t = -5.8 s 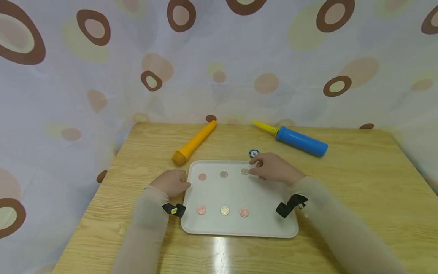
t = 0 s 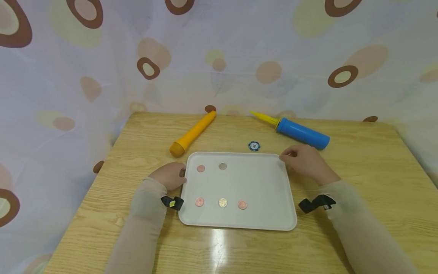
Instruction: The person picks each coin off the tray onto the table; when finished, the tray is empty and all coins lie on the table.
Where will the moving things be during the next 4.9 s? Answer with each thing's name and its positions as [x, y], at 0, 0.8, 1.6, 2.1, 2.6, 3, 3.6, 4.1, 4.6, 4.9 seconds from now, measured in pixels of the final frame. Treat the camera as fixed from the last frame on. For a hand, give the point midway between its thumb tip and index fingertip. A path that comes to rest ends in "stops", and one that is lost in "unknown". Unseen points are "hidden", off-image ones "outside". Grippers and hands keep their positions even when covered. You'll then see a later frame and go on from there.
silver coin: [222, 166] [222, 166] [222, 166] [222, 166] [222, 166] [222, 167] [224, 167] [225, 166] [228, 163] [235, 163]
right hand: [283, 156] [256, 163] [233, 164] [227, 162] [228, 166] [227, 167] [229, 167] [230, 164] [233, 162] [239, 160]

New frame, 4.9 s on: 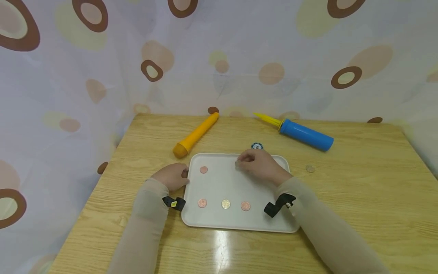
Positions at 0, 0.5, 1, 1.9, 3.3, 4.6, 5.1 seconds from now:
silver coin: [237, 164] [249, 164] [263, 163] [293, 160] [330, 166] stops
right hand: [241, 162] [254, 162] [266, 161] [295, 156] [331, 161] [333, 165] [329, 159]

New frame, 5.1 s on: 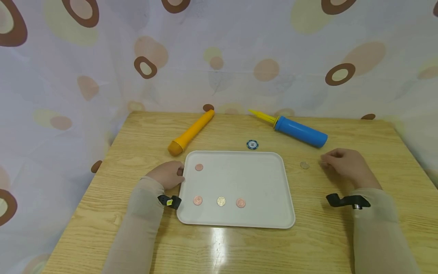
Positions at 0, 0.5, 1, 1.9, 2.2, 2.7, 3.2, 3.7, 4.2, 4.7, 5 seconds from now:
right hand: [323, 156] [313, 154] [295, 156] [256, 163] [247, 165] [231, 168] [217, 169] [204, 165] stops

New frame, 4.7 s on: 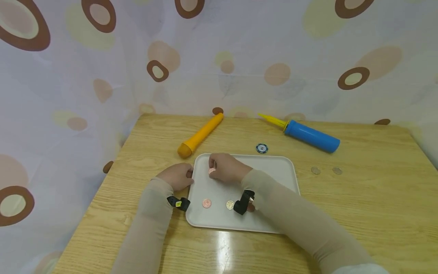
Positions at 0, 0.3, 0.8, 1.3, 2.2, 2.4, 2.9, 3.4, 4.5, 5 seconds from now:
copper coin: [212, 170] [213, 168] [218, 168] [227, 167] [251, 160] [259, 160] [277, 160] [301, 155] [350, 160] [352, 165]
right hand: [216, 171] [215, 170] [221, 168] [229, 166] [253, 159] [260, 158] [277, 156] [301, 152] [348, 157] [352, 162]

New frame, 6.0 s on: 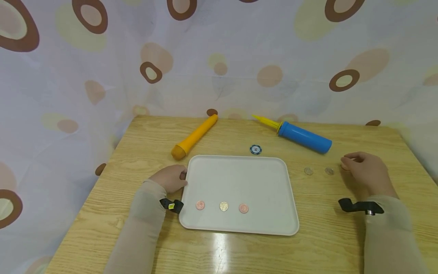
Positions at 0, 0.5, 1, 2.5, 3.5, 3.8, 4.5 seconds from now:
copper coin: [244, 209] [244, 209] [244, 209] [244, 209] [244, 209] [248, 206] [268, 202]
right hand: [343, 157] [321, 151] [296, 158] [245, 203] [248, 206] [253, 202] [272, 198]

